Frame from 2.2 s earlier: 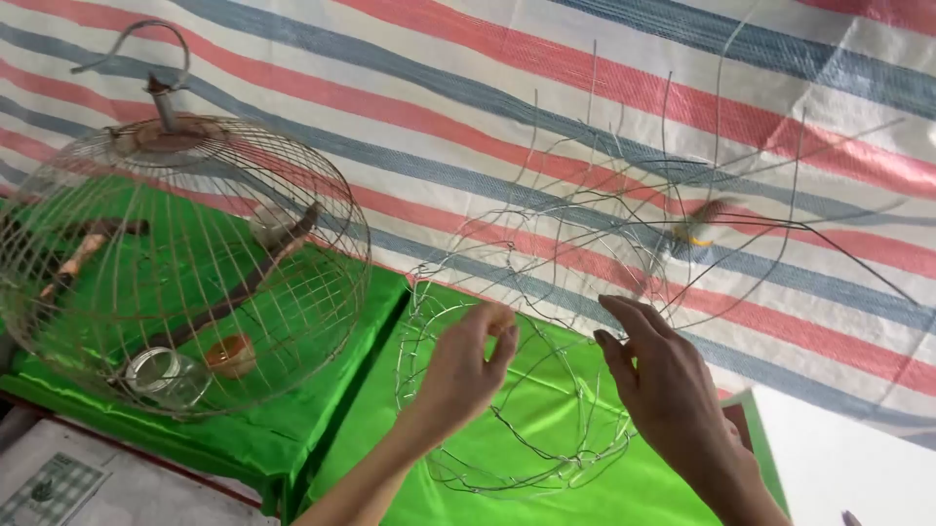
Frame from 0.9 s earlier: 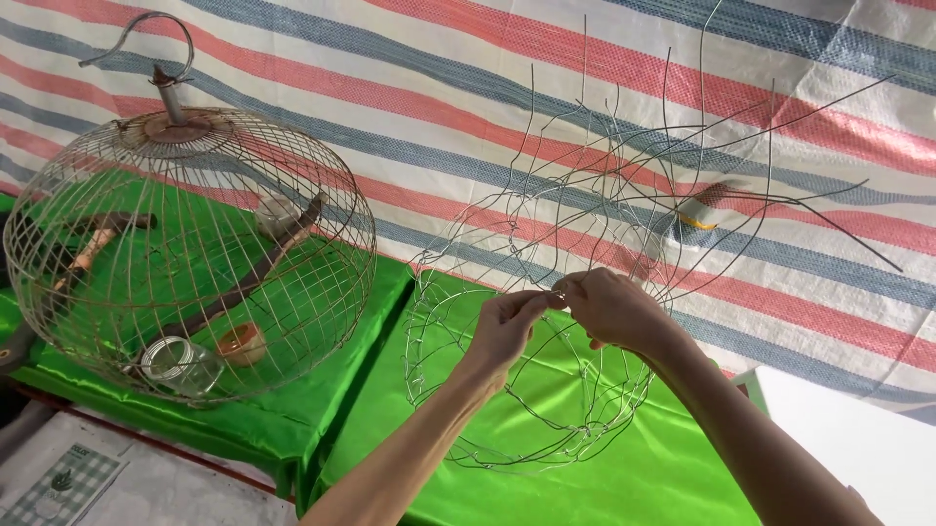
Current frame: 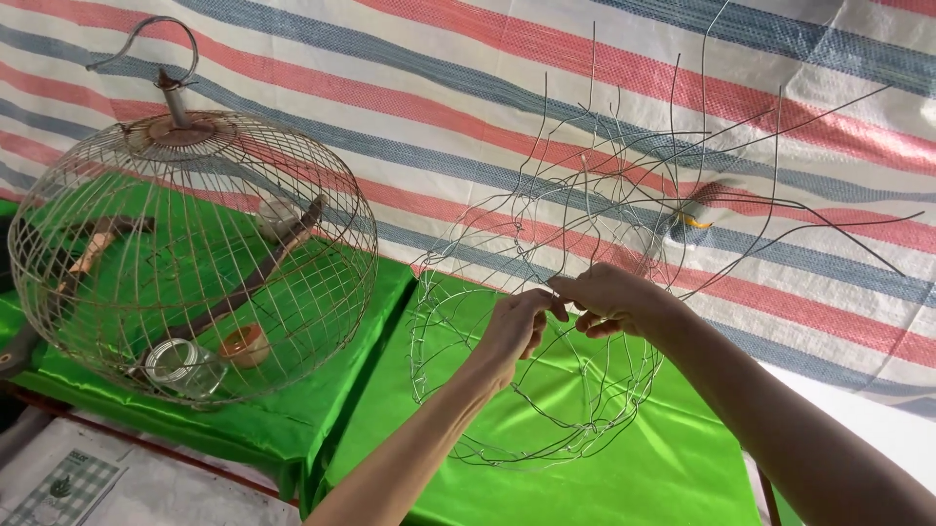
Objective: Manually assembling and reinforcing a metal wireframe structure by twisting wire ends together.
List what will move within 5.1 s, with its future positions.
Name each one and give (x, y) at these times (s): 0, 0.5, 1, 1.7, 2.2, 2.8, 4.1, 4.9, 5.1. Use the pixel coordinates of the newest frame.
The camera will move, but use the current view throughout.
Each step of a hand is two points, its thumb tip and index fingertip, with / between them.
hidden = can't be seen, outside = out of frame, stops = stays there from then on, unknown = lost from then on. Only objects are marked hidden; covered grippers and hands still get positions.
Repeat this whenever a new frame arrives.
left hand: (546, 301)/(561, 308) (556, 307)/(570, 309) (535, 310)/(559, 327) (534, 344)/(519, 384) (527, 340)/(516, 376) (533, 345)/(523, 369) (563, 277)/(568, 276) stops
right hand: (555, 283)/(562, 314) (564, 282)/(567, 309) (557, 280)/(572, 309) (562, 289)/(567, 294) (578, 282)/(576, 281) (581, 275)/(581, 286) (571, 268)/(579, 260) (588, 249)/(583, 258) (584, 242)/(573, 252)

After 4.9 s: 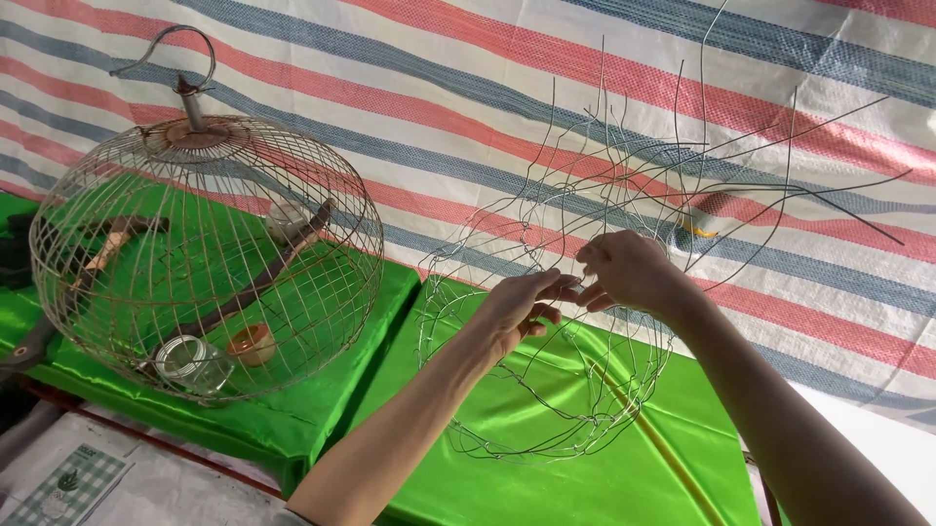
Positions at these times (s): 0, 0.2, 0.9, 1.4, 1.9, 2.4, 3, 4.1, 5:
left hand: (556, 275)/(568, 281) (561, 278)/(565, 282) (558, 274)/(567, 281) (527, 322)/(543, 316) (525, 361)/(525, 330) (516, 368)/(523, 362) (510, 297)/(507, 276) (506, 279)/(525, 269) (515, 273)/(528, 252)
right hand: (589, 252)/(585, 261) (585, 245)/(575, 255) (588, 232)/(569, 249) (616, 259)/(613, 223) (630, 336)/(622, 313) (630, 341)/(637, 301) (655, 333)/(655, 293) (587, 335)/(590, 298) (606, 332)/(581, 287)

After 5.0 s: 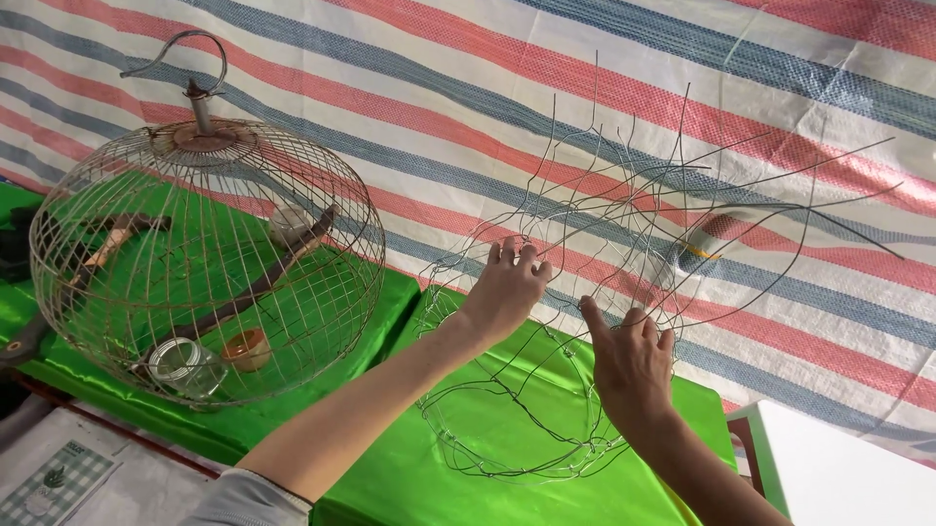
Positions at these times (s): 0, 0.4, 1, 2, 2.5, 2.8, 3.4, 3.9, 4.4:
left hand: (521, 281)/(536, 261) (531, 285)/(543, 262) (529, 302)/(547, 278) (505, 294)/(498, 265) (452, 290)/(440, 264) (452, 295)/(440, 263) (452, 294)/(428, 262) (452, 300)/(450, 295) (454, 298)/(452, 297)
right hand: (611, 345)/(588, 298) (580, 351)/(587, 295) (666, 370)/(671, 338) (584, 306)/(583, 306) (590, 310)/(589, 308) (606, 331)/(609, 300) (683, 337)/(675, 323) (670, 336)/(667, 296) (662, 342)/(657, 308)

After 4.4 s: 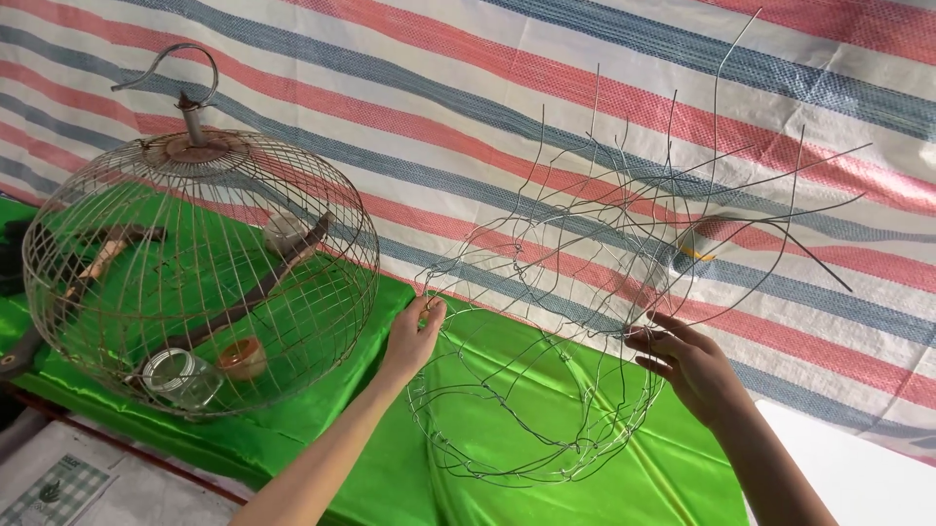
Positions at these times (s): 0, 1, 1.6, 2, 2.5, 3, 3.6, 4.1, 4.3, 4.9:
unfinished wire cage frame: (547, 330) (545, 333) (549, 335) (555, 325) (571, 348) (574, 333) (556, 329) stops
left hand: (446, 307)/(445, 306) (443, 319)/(425, 301) (437, 320)/(431, 307) (433, 311)/(433, 292) (445, 313)/(442, 300) (450, 254)/(459, 266) (435, 272)/(441, 260) (408, 342)/(386, 306) (424, 337)/(425, 313) (475, 359)/(474, 338)
right hand: (656, 349)/(651, 314) (663, 348)/(667, 314) (659, 360)/(667, 322) (677, 357)/(681, 310) (711, 382)/(711, 324) (695, 392)/(723, 350) (649, 405)/(684, 357) (629, 391)/(625, 356) (598, 359)/(612, 318) (585, 338)/(586, 324)

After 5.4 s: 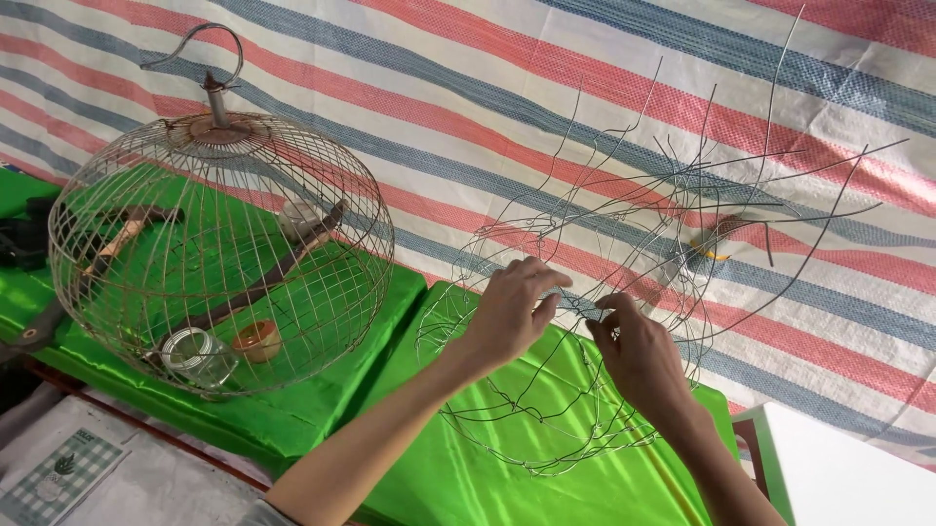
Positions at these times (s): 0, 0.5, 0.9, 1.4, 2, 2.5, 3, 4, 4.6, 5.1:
left hand: (556, 296)/(571, 285) (571, 310)/(580, 315) (567, 290)/(572, 303) (562, 281)/(571, 281) (532, 264)/(547, 262) (544, 318)/(543, 308) (546, 384)/(545, 365) (549, 389)/(545, 357) (528, 301)/(539, 290) (545, 275)/(553, 275)
right hand: (595, 325)/(600, 308) (587, 326)/(598, 302) (585, 321)/(595, 295) (587, 319)/(597, 294) (586, 321)/(598, 297) (590, 319)/(603, 294) (582, 324)/(607, 296) (589, 329)/(606, 278) (604, 329)/(601, 275) (595, 323)/(597, 273)

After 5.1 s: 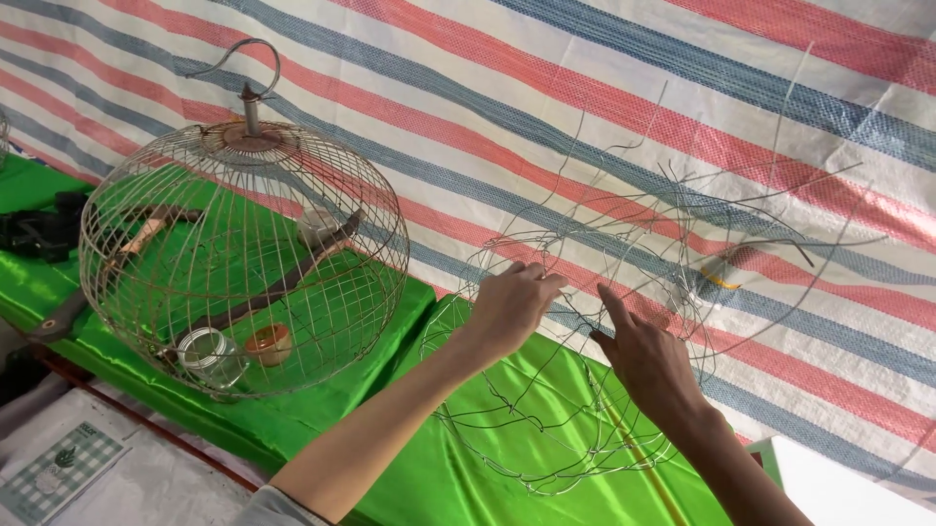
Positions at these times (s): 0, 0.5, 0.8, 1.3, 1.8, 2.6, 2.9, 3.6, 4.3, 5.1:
left hand: (553, 284)/(561, 286) (539, 275)/(550, 276) (541, 284)/(554, 282) (496, 290)/(502, 275) (492, 316)/(499, 308) (482, 336)/(484, 335) (488, 345)/(488, 334) (491, 346)/(491, 332) (489, 349)/(497, 341) (490, 346)/(495, 360)
right hand: (601, 335)/(605, 286) (607, 337)/(597, 287) (623, 318)/(607, 288) (760, 321)/(735, 295) (634, 323)/(622, 316) (565, 321)/(588, 314) (572, 312)/(589, 306) (583, 314)/(581, 310) (577, 314)/(586, 313) (564, 299)/(572, 303)

